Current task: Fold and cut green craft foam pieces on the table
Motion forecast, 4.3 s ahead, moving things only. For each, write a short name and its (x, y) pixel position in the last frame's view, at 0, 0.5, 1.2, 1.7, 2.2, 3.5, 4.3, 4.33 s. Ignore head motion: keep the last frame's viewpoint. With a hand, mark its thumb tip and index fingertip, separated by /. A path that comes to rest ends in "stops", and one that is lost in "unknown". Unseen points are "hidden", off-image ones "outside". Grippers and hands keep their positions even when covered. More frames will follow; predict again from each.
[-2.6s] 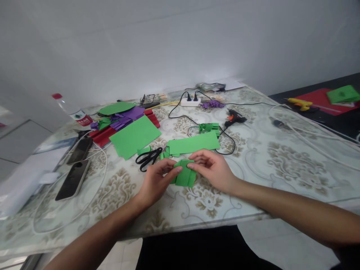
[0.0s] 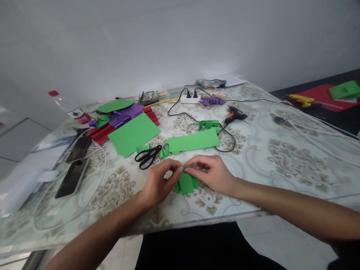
folded green craft foam piece: (186, 181) (187, 181) (182, 181) (184, 186) (181, 183) (187, 190) (187, 187) (187, 186)
left hand: (181, 170)/(182, 170) (179, 169)/(179, 170) (177, 167)/(178, 170) (181, 171)/(182, 174) (176, 167)/(176, 171) (175, 171)/(175, 176) (173, 170)/(174, 174) (173, 169)/(173, 173)

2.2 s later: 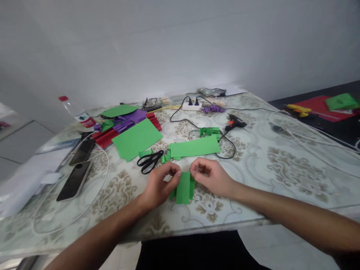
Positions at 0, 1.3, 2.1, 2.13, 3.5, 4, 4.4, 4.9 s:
folded green craft foam piece: (183, 188) (190, 195) (190, 192) (190, 191) (185, 175) (185, 171) stops
left hand: (179, 172)/(179, 176) (179, 176)/(178, 181) (177, 175)/(177, 179) (177, 175)/(177, 179) (178, 172)/(174, 164) (182, 174)/(178, 180) stops
right hand: (191, 173)/(192, 175) (184, 175)/(189, 180) (186, 173)/(187, 175) (187, 172)/(187, 173) (188, 169)/(187, 167) (189, 169)/(186, 165) (189, 171)/(187, 164) (189, 171)/(185, 161)

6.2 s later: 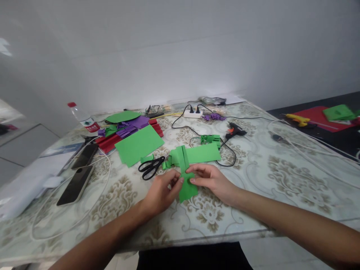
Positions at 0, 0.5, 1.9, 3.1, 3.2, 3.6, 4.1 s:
folded green craft foam piece: (185, 175) (185, 175) (189, 182) stops
left hand: (182, 180)/(180, 185) (182, 180)/(180, 184) (184, 181)/(183, 187) (184, 178)/(182, 184) (184, 177)/(182, 183) (184, 177)/(183, 183) (187, 182)/(182, 177)
right hand: (189, 181)/(187, 173) (189, 181)/(187, 173) (187, 181)/(189, 181) stops

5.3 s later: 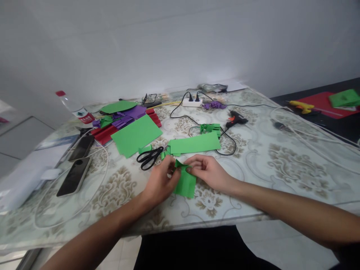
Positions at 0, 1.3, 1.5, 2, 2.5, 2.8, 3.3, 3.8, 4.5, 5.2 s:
folded green craft foam piece: (184, 180) (189, 176) (190, 177) (190, 182) (189, 183) (191, 183) (193, 184) (193, 184) (198, 179) (201, 180)
left hand: (178, 169)/(176, 170) (182, 169)/(179, 174) (187, 171)/(180, 173) (182, 171)/(180, 176) (182, 173)/(179, 176) (182, 174)/(179, 178) (183, 174)/(183, 178) (184, 175)/(183, 179) (186, 174)/(189, 169) (189, 172)/(191, 170)
right hand: (186, 171)/(184, 166) (185, 172)/(189, 171) (186, 172)/(189, 170) (187, 172)/(192, 170) (187, 173)/(187, 169) (190, 173)/(189, 169) (193, 172)/(191, 168) (192, 173)/(192, 169) (193, 172)/(192, 167) (192, 170)/(192, 165)

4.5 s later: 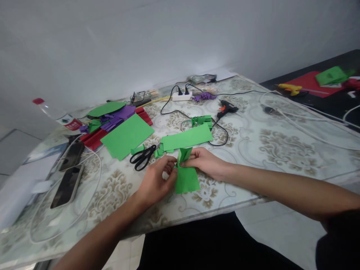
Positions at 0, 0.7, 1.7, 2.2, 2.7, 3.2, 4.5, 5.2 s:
folded green craft foam piece: (186, 174) (189, 175) (184, 176) (184, 174) (178, 179) stops
left hand: (174, 170)/(177, 164) (176, 168)/(178, 166) (175, 164)/(176, 164) (177, 167)/(176, 163) (173, 167)/(175, 162) (173, 170)/(173, 165) (175, 169)/(172, 172) (174, 167)/(169, 165)
right hand: (179, 167)/(179, 163) (179, 166)/(180, 160) (177, 167)/(177, 162) (178, 166)/(179, 161) (178, 168)/(178, 162) (183, 164)/(174, 154) (180, 166)/(173, 162) (180, 167)/(176, 164)

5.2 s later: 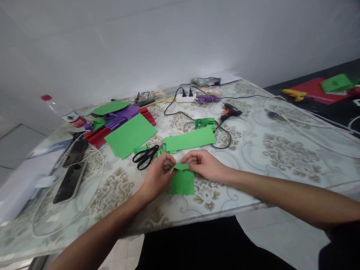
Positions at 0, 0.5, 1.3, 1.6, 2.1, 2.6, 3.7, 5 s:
right hand: (185, 168)/(181, 165) (181, 168)/(181, 165) (183, 171)/(179, 166) (181, 171)/(179, 166) (180, 174)/(180, 166) (180, 174)/(181, 164) (185, 167)/(182, 160) (187, 167)/(182, 156)

